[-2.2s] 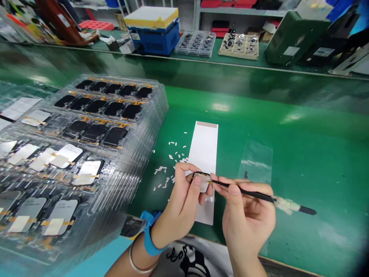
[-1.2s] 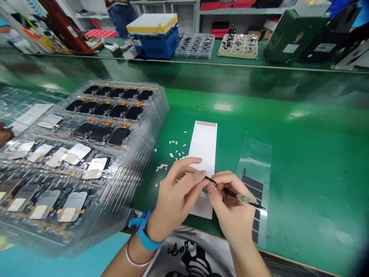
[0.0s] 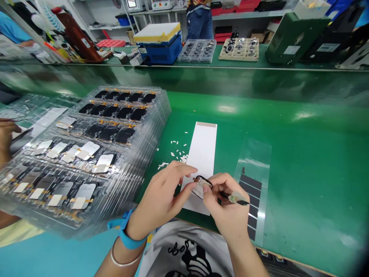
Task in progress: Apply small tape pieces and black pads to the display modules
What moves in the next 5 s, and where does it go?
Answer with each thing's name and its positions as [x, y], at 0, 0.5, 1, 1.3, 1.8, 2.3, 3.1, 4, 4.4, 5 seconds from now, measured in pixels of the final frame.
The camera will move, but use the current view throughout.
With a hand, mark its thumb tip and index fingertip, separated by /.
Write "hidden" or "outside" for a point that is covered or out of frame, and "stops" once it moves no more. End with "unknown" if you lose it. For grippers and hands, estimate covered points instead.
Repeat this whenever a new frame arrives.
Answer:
black tweezers with taped handle: [233, 199] [233, 202] [236, 200] [236, 195] [326, 177] [291, 171] [289, 171] [288, 170] [294, 171] [283, 201]
display module with orange flex cable: [202, 187] [203, 186] [203, 184] [201, 182] [214, 185] [234, 196] [235, 197] [233, 196] [233, 196] [208, 183]
left hand: [191, 180]/[197, 174] [197, 181]/[199, 181] [183, 175]/[186, 180] [186, 170]/[196, 165] [220, 189]/[222, 191] [233, 205]/[239, 209] [235, 203]/[241, 206] [236, 203]/[242, 201] [233, 198]/[242, 196] [215, 183]/[224, 161]
right hand: [203, 185]/[209, 191] [203, 186]/[208, 192] [206, 182]/[211, 189] [204, 179]/[206, 184] [314, 165]/[277, 173] [262, 168]/[270, 170] [264, 165]/[271, 169] [261, 167]/[269, 169] [268, 164]/[278, 168] [239, 187]/[248, 189]

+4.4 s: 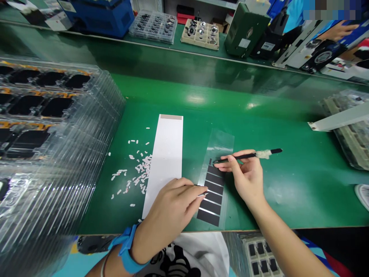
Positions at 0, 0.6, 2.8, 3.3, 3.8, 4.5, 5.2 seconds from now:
black tweezers with taped handle: [248, 156] [241, 198] hidden hidden [233, 176] [171, 204] [164, 150]
display module with orange flex cable: [200, 192] [175, 185] outside outside outside stops
display module with orange flex cable: outside outside outside hidden hidden [145, 178] [137, 181]
left hand: [201, 192]/[209, 188] [181, 183]/[190, 158] outside outside unknown
right hand: [229, 153]/[236, 154] [203, 187]/[210, 190] unknown

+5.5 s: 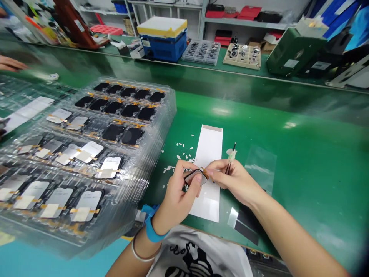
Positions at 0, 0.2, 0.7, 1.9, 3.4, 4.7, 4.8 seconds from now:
black tweezers with taped handle: [230, 162] [231, 164] [230, 176] [245, 124] [257, 190] stops
display module with orange flex cable: [194, 176] [194, 175] [196, 177] [211, 184] [207, 176] stops
left hand: [199, 174]/[196, 175] [199, 174]/[197, 175] [201, 175]/[197, 175] [213, 185]/[218, 181] [204, 169]/[209, 170] stops
right hand: [204, 171]/[206, 180] [203, 173]/[203, 178] [204, 175]/[206, 182] [230, 121]/[232, 124] [236, 180]/[242, 184] stops

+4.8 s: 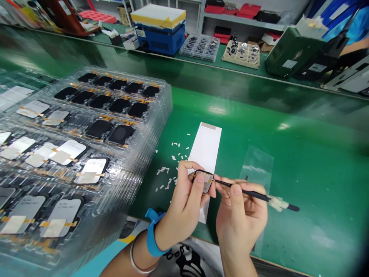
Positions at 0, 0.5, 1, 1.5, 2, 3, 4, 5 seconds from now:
black tweezers with taped handle: [257, 195] [346, 212] [292, 177] [291, 177] [306, 180] [320, 234] [314, 234] [298, 223]
display module with orange flex cable: [203, 181] [206, 188] [243, 209] [242, 211] [237, 210] [229, 190] [228, 189] [230, 232]
left hand: [202, 173]/[204, 175] [213, 185]/[207, 190] [244, 211]/[247, 213] [243, 213]/[246, 214] [242, 208]/[247, 209] [231, 193]/[240, 168] [228, 191]/[238, 165] [221, 227]/[241, 195]
right hand: [234, 184]/[239, 186] [303, 188]/[315, 193] [268, 173]/[270, 174] [268, 172]/[269, 174] [279, 173]/[282, 175] [256, 204]/[273, 209] [254, 204]/[271, 207] [276, 216]/[290, 213]

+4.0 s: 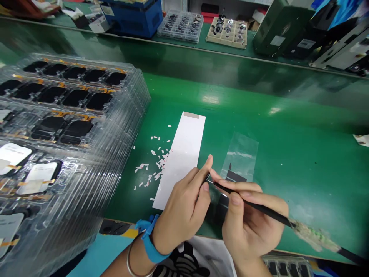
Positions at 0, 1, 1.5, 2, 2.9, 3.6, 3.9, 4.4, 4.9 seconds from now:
black tweezers with taped handle: [285, 221] [272, 209] [237, 196] [239, 201] [199, 223] [201, 174] [191, 155] [204, 153] [200, 165]
display module with orange flex cable: [205, 181] [194, 227] [17, 119] [18, 118] stops
display module with orange flex cable: [48, 127] [48, 127] [48, 127] [48, 128] [173, 178] [166, 173] [156, 170] [165, 174] [166, 171]
left hand: [206, 183]/[216, 155] [191, 224]/[209, 188] [19, 108]/[32, 115] [55, 120]/[40, 123] [183, 177]/[187, 179] [174, 169]/[177, 171] [156, 163]/[157, 163] [173, 170]/[170, 168] [171, 170]/[171, 169]
right hand: [230, 194]/[244, 196] [252, 204]/[265, 200] [243, 194]/[227, 186] [234, 213]/[227, 196] [200, 179]/[193, 175] [191, 158]/[190, 164] [174, 158]/[175, 165] [173, 168]/[175, 173] [175, 167]/[174, 174]

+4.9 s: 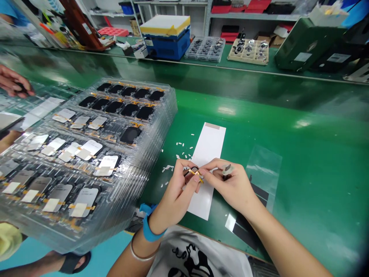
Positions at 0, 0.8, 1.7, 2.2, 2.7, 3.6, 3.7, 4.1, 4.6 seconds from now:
black tweezers with taped handle: [224, 172] [219, 158] [246, 121] [239, 122] [260, 190] [251, 193] [251, 194] [250, 193] [328, 184]
display module with orange flex cable: [192, 174] [193, 175] [202, 175] [202, 175] [195, 177] [198, 180] [199, 180] [196, 181] [223, 200]
left hand: [197, 173]/[195, 173] [197, 172]/[194, 173] [203, 177]/[206, 180] [203, 176]/[206, 179] [195, 167]/[195, 172] [197, 171]/[199, 174] [197, 171]/[199, 174] [199, 174]/[196, 176] [227, 200]/[230, 202]
right hand: [200, 171]/[199, 177] [207, 161]/[203, 171] [228, 118]/[233, 123] [221, 119]/[228, 123] [232, 179]/[238, 180] [224, 182]/[231, 185] [224, 182]/[231, 185] [224, 181]/[230, 184] [291, 176]/[297, 179]

